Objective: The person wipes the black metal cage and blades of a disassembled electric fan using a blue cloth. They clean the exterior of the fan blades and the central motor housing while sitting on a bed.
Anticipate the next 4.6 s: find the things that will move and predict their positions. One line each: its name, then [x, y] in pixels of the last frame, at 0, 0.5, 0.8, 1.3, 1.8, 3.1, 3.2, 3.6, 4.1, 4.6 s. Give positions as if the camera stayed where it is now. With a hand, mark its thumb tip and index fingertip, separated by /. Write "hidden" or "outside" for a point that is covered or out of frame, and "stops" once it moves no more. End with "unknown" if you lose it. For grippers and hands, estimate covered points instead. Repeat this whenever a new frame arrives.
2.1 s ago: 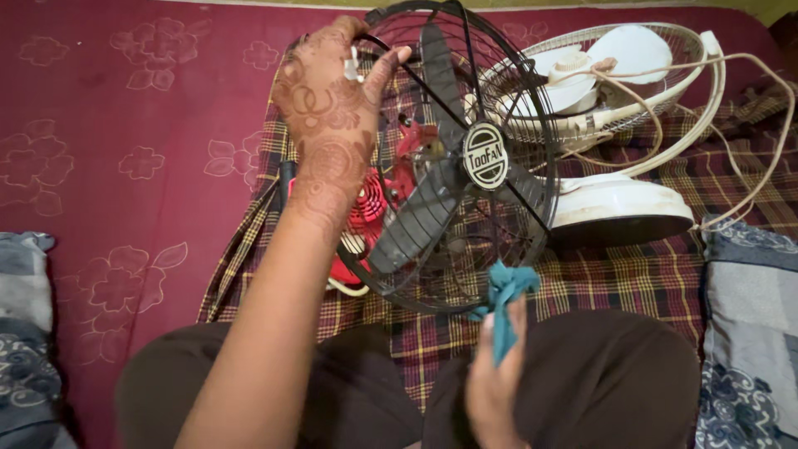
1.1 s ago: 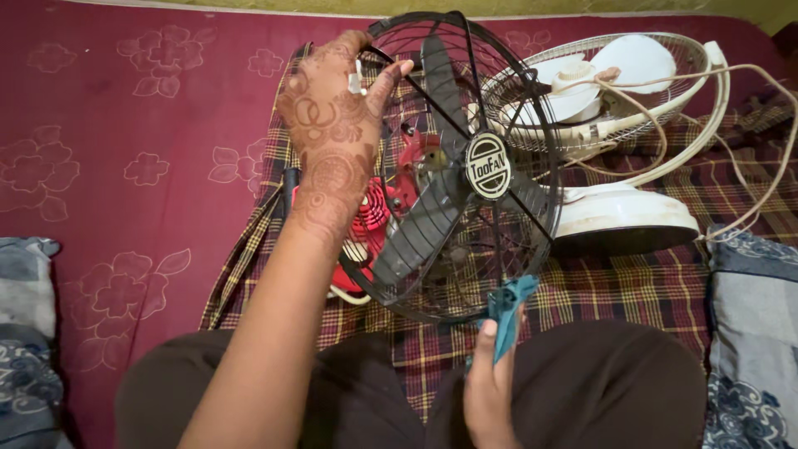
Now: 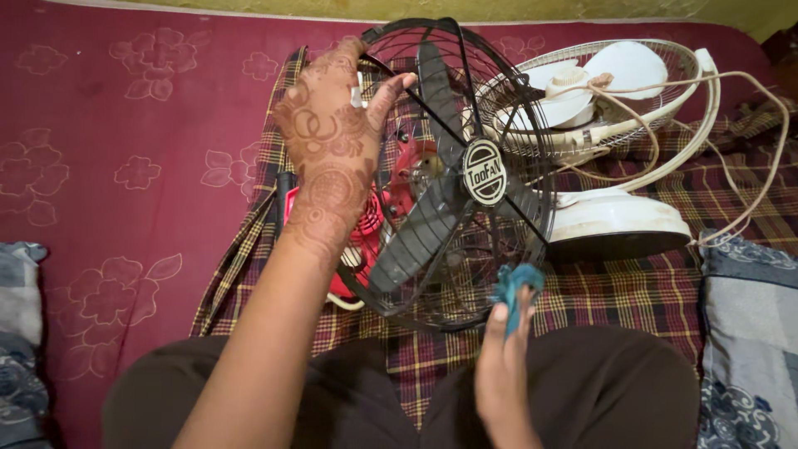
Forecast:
teal blue cloth: [516, 289] [514, 285] [510, 286] [508, 288] [504, 295] [502, 262] [494, 270] [502, 265] [502, 260] [504, 289]
right hand: [504, 312]/[522, 287] [510, 305]/[527, 278] [507, 302]/[518, 278] [506, 302]/[517, 273] [511, 310]/[515, 281] [462, 294]/[486, 241] [451, 306]/[472, 248] [459, 293]/[488, 239] [473, 283]/[481, 238] [462, 326]/[478, 272]

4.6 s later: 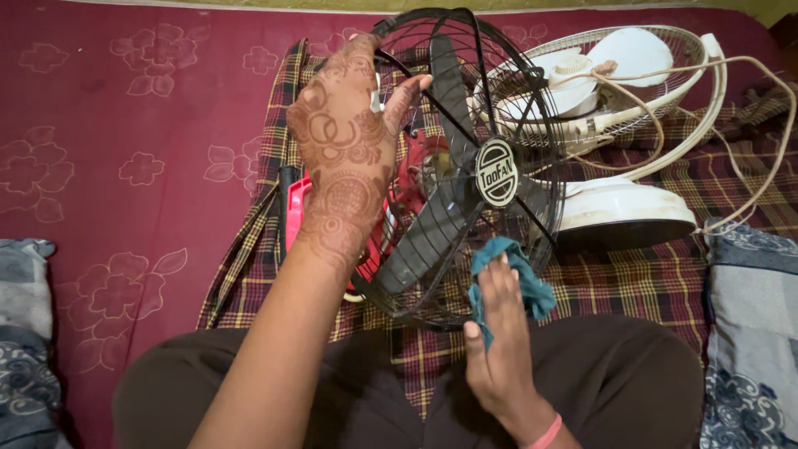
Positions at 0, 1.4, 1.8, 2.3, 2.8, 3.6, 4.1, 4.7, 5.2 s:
teal blue cloth: [511, 282] [572, 222] [571, 237] [556, 150] [592, 141] [514, 154] [564, 144] [532, 174] [538, 175]
right hand: [469, 320]/[484, 266] [615, 195]/[607, 166] [563, 244]/[607, 181] [590, 158]/[629, 20] [646, 82]/[627, 86] [576, 150]/[547, 149] [621, 119]/[629, 105] [544, 165]/[560, 143] [515, 206]/[543, 186]

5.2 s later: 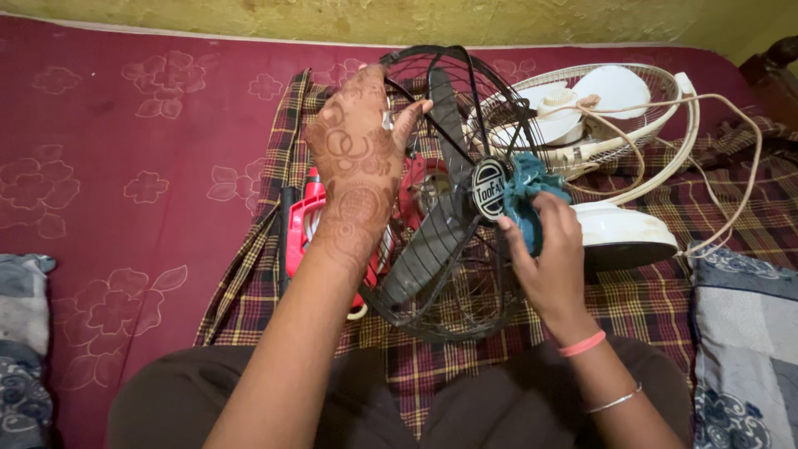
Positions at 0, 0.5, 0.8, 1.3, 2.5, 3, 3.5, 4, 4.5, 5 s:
teal blue cloth: [530, 195] [532, 201] [522, 213] [528, 231] [479, 286] [507, 298] [499, 272] [484, 299] [452, 323] [439, 316]
left hand: [429, 108]/[377, 93] [429, 107]/[381, 90] [429, 106]/[379, 84] [430, 106]/[379, 80] [431, 105]/[380, 85] [432, 105]/[379, 94] [428, 109]/[379, 79] [419, 106]/[373, 73] [425, 107]/[379, 73] [419, 103]/[372, 73]
right hand: [509, 223]/[535, 205] [550, 187]/[559, 173] [523, 210]/[524, 203] [522, 245]/[544, 213] [481, 289]/[480, 261] [509, 283]/[504, 268] [499, 270]/[497, 255] [495, 297]/[487, 279] [456, 321]/[458, 303] [429, 340]/[439, 317]

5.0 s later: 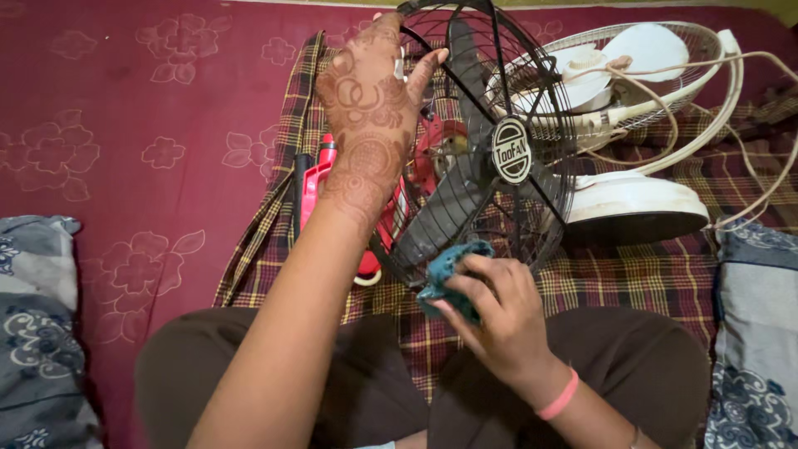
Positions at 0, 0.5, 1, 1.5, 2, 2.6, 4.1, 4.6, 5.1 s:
teal blue cloth: [454, 279] [465, 296] [501, 303] [496, 289] [490, 250] [506, 227] [396, 209] [392, 210] [400, 204]
left hand: [443, 58]/[395, 24] [446, 62]/[395, 21] [442, 62]/[392, 10] [448, 60]/[396, 20] [451, 59]/[393, 12] [438, 70]/[384, 31] [427, 41]/[395, 31] [432, 39]/[398, 30] [438, 49]/[403, 33]
right hand: [442, 303]/[454, 280] [466, 315]/[475, 299] [504, 314]/[501, 302] [507, 299]/[492, 284] [487, 249]/[489, 229] [508, 238]/[503, 212] [396, 225]/[386, 198] [394, 222]/[394, 198] [401, 233]/[399, 203]

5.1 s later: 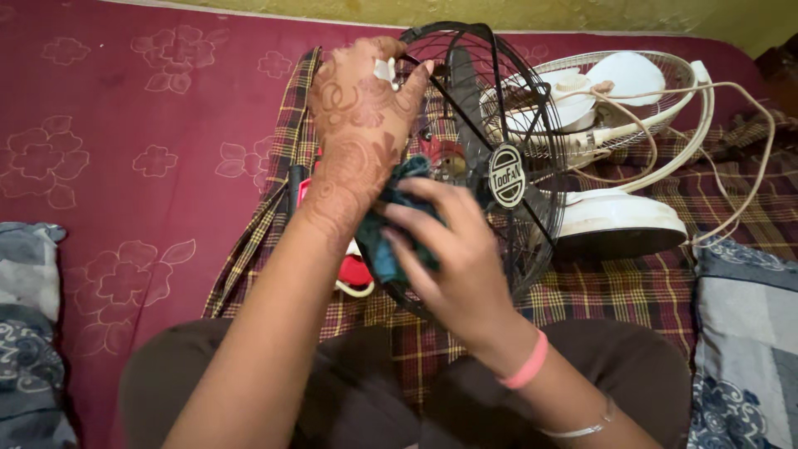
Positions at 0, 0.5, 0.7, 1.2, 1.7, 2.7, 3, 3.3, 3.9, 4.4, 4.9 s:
teal blue cloth: [397, 220] [423, 229] [427, 211] [467, 183] [468, 197] [445, 108] [431, 163] [439, 83] [407, 141] [404, 120] hidden
left hand: [432, 66]/[398, 50] [425, 69]/[395, 44] [426, 74]/[399, 50] [431, 72]/[395, 53] [433, 70]/[399, 47] [414, 69]/[400, 55] [417, 70]/[400, 59] [423, 41]/[403, 65] [412, 37]/[392, 85] [411, 30]/[384, 71] [411, 37]/[391, 78]
right hand: [397, 247]/[395, 218] [439, 252]/[426, 235] [443, 228]/[425, 209] [483, 207]/[469, 184] [498, 198]/[482, 177] [454, 137]/[442, 112] [448, 200]/[430, 174] [423, 114]/[422, 87] [396, 189]/[394, 160] [389, 173]/[388, 140] [395, 170]/[390, 139]

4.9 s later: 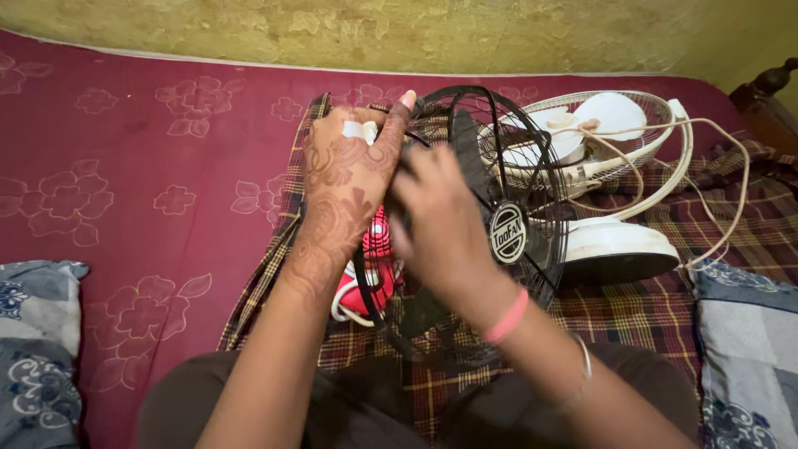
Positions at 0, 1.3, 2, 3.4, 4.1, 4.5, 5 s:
black caged table fan: [465, 224] [467, 216] [468, 228] [470, 248] [447, 266] [482, 234] [486, 238]
teal blue cloth: hidden [493, 202] [490, 170] [435, 256] [532, 325] [577, 290] [656, 258]
left hand: [411, 102]/[393, 134] [422, 108]/[403, 111] [430, 130]/[414, 134] [322, 189]/[363, 198] [322, 228]/[341, 224] [439, 264]/[423, 246] [469, 326]/[419, 292]
right hand: [398, 217]/[393, 190] [506, 235]/[499, 208] [486, 178]/[497, 149] [345, 303]/[361, 202] [503, 357]/[498, 288] [501, 307]/[567, 253] [575, 294]/[625, 235]

